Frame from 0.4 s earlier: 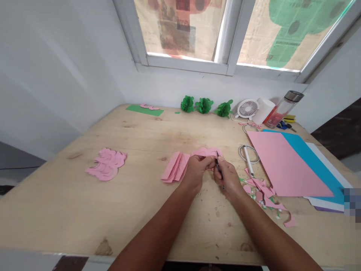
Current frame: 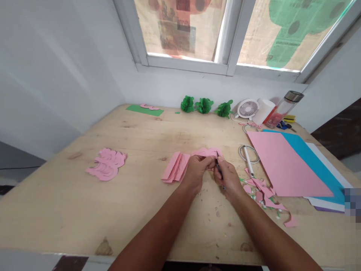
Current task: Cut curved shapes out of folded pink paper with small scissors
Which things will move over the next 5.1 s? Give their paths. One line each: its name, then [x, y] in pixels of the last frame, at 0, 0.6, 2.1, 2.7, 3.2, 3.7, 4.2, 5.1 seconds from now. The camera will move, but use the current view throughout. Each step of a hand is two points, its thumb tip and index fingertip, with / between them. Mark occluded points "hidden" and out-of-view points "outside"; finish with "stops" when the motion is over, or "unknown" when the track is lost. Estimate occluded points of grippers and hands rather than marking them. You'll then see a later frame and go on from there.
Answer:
left hand: [216, 158]/[211, 166] [215, 158]/[211, 165] [216, 157]/[212, 166] [216, 158]/[211, 166] [215, 158]/[211, 166] [216, 158]/[216, 163] stops

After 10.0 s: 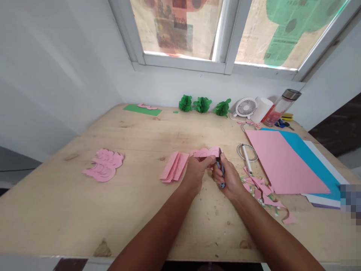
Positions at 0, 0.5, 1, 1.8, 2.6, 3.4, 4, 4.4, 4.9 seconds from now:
right hand: [221, 154]/[221, 173] [221, 154]/[221, 173] [221, 154]/[221, 174] [221, 154]/[221, 174] [221, 154]/[220, 171] [220, 155]/[220, 173] [219, 155]/[220, 173] [219, 155]/[218, 170] [219, 155]/[215, 168]

